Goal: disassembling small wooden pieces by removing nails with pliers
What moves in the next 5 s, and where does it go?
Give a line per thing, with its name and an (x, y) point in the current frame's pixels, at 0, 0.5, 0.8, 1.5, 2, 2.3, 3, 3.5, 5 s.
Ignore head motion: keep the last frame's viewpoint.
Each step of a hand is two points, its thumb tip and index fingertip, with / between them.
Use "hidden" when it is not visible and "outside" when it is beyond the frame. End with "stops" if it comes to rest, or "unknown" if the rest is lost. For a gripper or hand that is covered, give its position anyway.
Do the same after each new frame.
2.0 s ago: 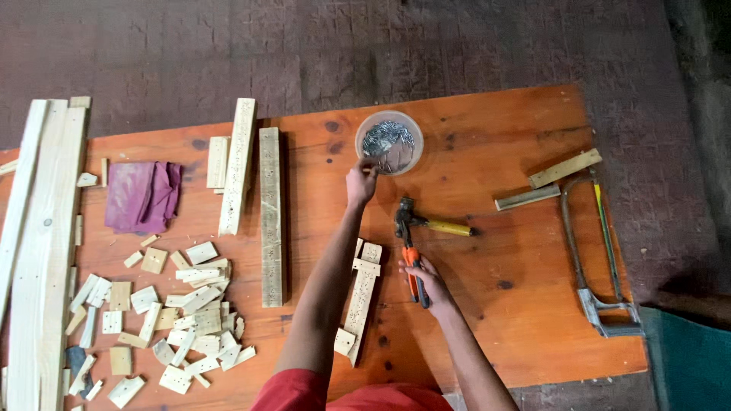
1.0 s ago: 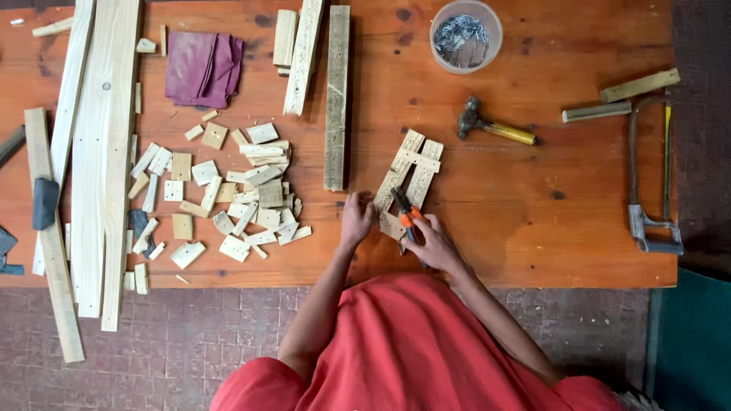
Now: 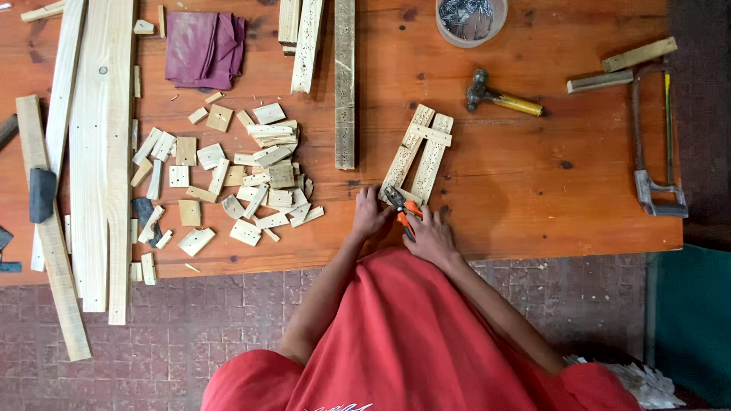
orange-handled pliers: (405, 211) (404, 211) (404, 210) (403, 212) (409, 212) (407, 212) (407, 200) (418, 207) (464, 142)
left hand: (395, 209)/(381, 186) (395, 210)/(375, 194) (394, 212)/(375, 195) (389, 211)/(375, 194) (389, 210)/(375, 192) (396, 210)/(376, 193) (394, 206)/(376, 192) (390, 200)/(380, 193) (429, 112)/(428, 106)
right hand: (404, 239)/(408, 218) (405, 237)/(405, 217) (402, 237)/(404, 216) (396, 229)/(403, 216) (404, 229)/(406, 221) (404, 234)/(406, 216) (402, 219)/(407, 207) (416, 228)/(419, 212) (462, 151)/(458, 144)

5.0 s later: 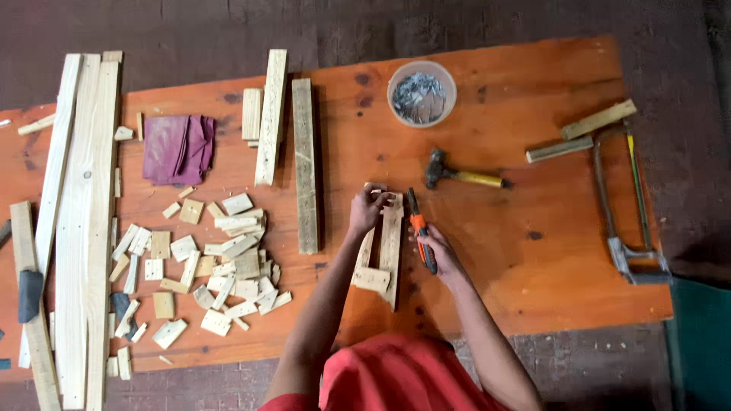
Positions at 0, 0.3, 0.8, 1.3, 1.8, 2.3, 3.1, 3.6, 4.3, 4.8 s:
orange-handled pliers: (419, 228) (428, 216) (430, 224) (423, 237) (405, 254) (371, 272) (301, 287) (342, 282) (403, 271) (404, 267)
square-ended wooden slat: (367, 242) (367, 242) (367, 242) (367, 242) (367, 242) (367, 242) (367, 242) (367, 242) (361, 233) (349, 236)
small wide wooden block: (371, 280) (371, 280) (371, 280) (371, 280) (369, 276) (346, 275) (234, 262) stops
left hand: (388, 194)/(387, 188) (400, 159)/(401, 156) (417, 125)/(412, 115) (393, 205)/(397, 202) (373, 274)/(376, 260) (341, 292)/(338, 267) (238, 277)/(215, 245) (307, 283)/(310, 272) (373, 266)/(350, 242) (358, 273)/(340, 253)
right hand: (417, 238)/(415, 229) (425, 224)/(422, 216) (427, 234)/(427, 231) (418, 249)/(414, 234) (393, 265)/(395, 258) (357, 286)/(361, 273) (290, 301)/(293, 286) (330, 292)/(335, 284) (391, 281)/(396, 277) (394, 278)/(398, 274)

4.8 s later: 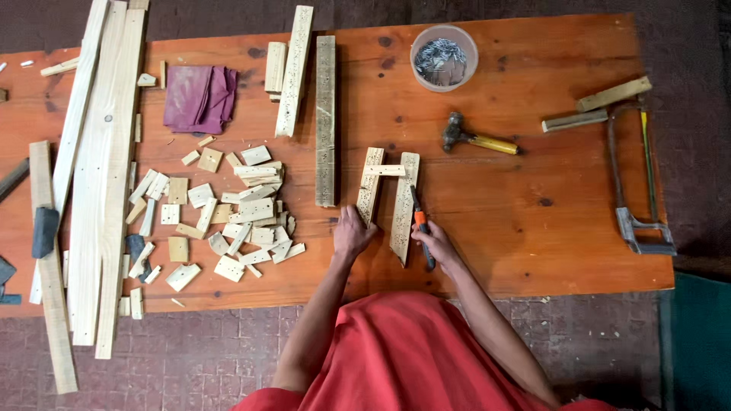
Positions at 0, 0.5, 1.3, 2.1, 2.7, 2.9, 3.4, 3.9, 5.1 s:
orange-handled pliers: (420, 224) (418, 198) (412, 204) (422, 208) (422, 206) (421, 211) (419, 199) (423, 199) (415, 201)
square-ended wooden slat: (368, 192) (369, 203) (362, 217) (372, 199) (369, 200) (367, 199) (359, 206) (360, 202) (347, 206)
small narrow wooden crosspiece: (386, 170) (391, 188) (389, 205) (395, 201) (396, 202) (392, 201) (387, 196) (393, 196) (388, 203)
left hand: (373, 229)/(356, 210) (364, 238)/(355, 222) (371, 237)/(371, 219) (379, 218)/(363, 210) (381, 220)/(362, 217) (382, 221)/(361, 212) (369, 224)/(353, 217) (375, 220)/(358, 215) (376, 206)/(374, 194)
right hand: (410, 233)/(414, 231) (407, 205)/(408, 205) (397, 211)/(408, 217) (405, 209)/(412, 220) (405, 206)/(413, 217) (401, 208)/(407, 220) (402, 201)/(409, 211) (404, 202)/(411, 212) (397, 202)/(408, 218)

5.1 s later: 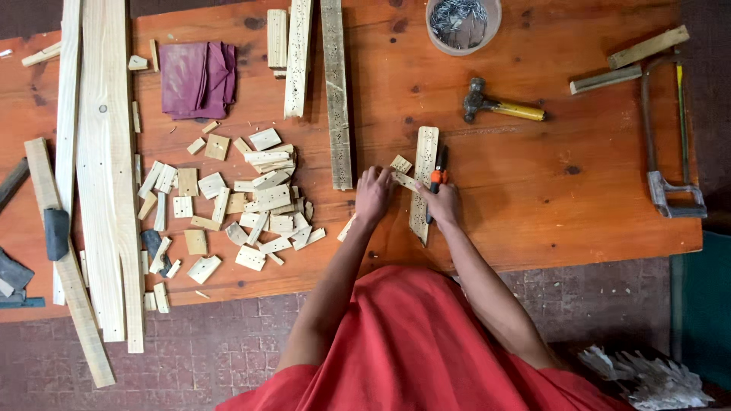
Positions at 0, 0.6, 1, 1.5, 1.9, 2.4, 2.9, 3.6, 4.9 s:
orange-handled pliers: (437, 179) (446, 174) (456, 161) (469, 145) (471, 145) (463, 155) (457, 179) (416, 199) (445, 204)
square-ended wooden slat: (377, 194) (406, 171) (406, 171) (406, 171) (406, 171) (406, 171) (406, 171) (406, 171) (357, 212)
small narrow wooden crosspiece: (407, 182) (413, 179) (418, 177) (419, 180) (419, 180) (419, 180) (422, 183) (299, 168) (265, 167)
left hand: (395, 186)/(392, 173) (396, 164)/(396, 160) (406, 146)/(408, 142) (444, 68)/(442, 66) (447, 35)/(446, 33) (425, 108)/(427, 106) (413, 185)/(415, 176) (289, 181)/(285, 168) (372, 223)/(360, 203)
right hand: (419, 181)/(430, 197) (424, 180)/(437, 189) (437, 173)/(447, 177) (446, 165)/(452, 166) (447, 170)/(451, 173) (445, 172)/(450, 179) (442, 194)/(451, 193) (409, 209)/(421, 207) (432, 212)/(445, 206)

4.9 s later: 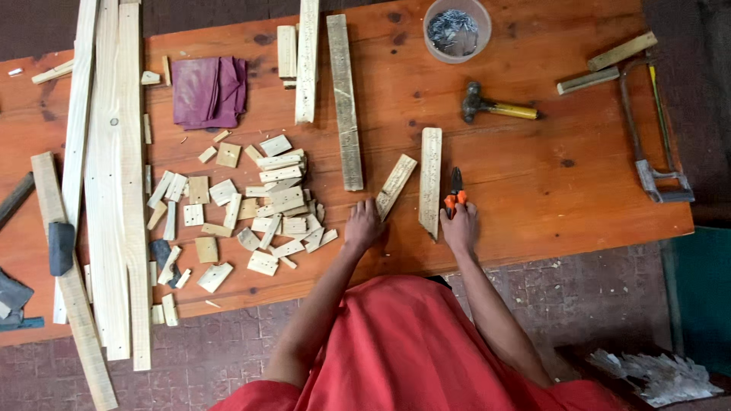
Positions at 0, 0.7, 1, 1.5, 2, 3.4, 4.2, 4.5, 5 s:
orange-handled pliers: (456, 200) (469, 189) (467, 190) (467, 190) (467, 190) (467, 190) (467, 190) (467, 190) (472, 183)
square-ended wooden slat: (389, 194) (417, 181) (417, 179) (413, 160) (405, 95) (381, 59) (355, 57) stops
wooden slat with angled end: (431, 183) (431, 183) (434, 183) (422, 165) (419, 100) (400, 55) (372, 54) stops
long dark weathered wooden batten: (345, 103) (345, 103) (345, 103) (345, 103) (345, 103) (343, 85) (337, 73) (342, 75) (344, 78)
left hand: (385, 224)/(373, 205) (411, 206)/(390, 191) (408, 202)/(392, 187) (405, 186)/(395, 171) (400, 117)/(389, 106) (364, 133)/(347, 104) (365, 116)/(348, 92) (388, 156)/(383, 137) (437, 201)/(436, 201)
right hand: (441, 211)/(453, 206) (450, 205)/(463, 199) (425, 195)/(442, 177) (421, 178)/(428, 160) (416, 109)/(425, 93) (382, 103)/(405, 70) (368, 106)/(385, 76) (401, 139)/(408, 123) (456, 207)/(482, 182)

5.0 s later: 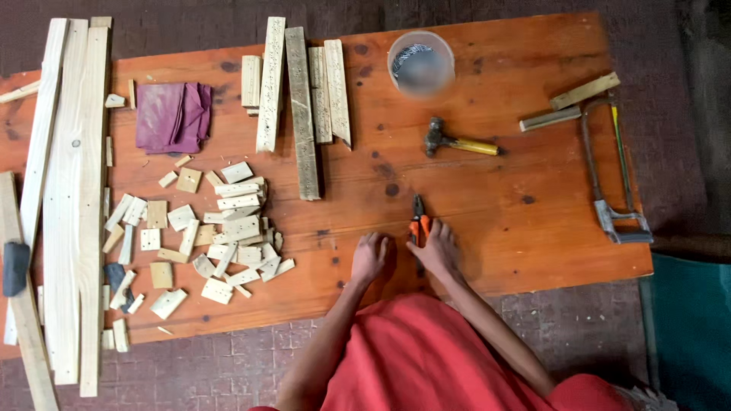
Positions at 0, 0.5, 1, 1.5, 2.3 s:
orange-handled pliers: (419, 225) (411, 202) (390, 125) (389, 116) (396, 127)
left hand: (388, 239)/(389, 239) (393, 233)/(393, 234) (379, 211)/(381, 216) (380, 201)/(382, 198) (405, 218)/(406, 215)
right hand: (408, 245)/(435, 221) (402, 220)/(418, 203) (382, 147)/(398, 127) (382, 140)/(400, 119) (416, 228)/(420, 225)

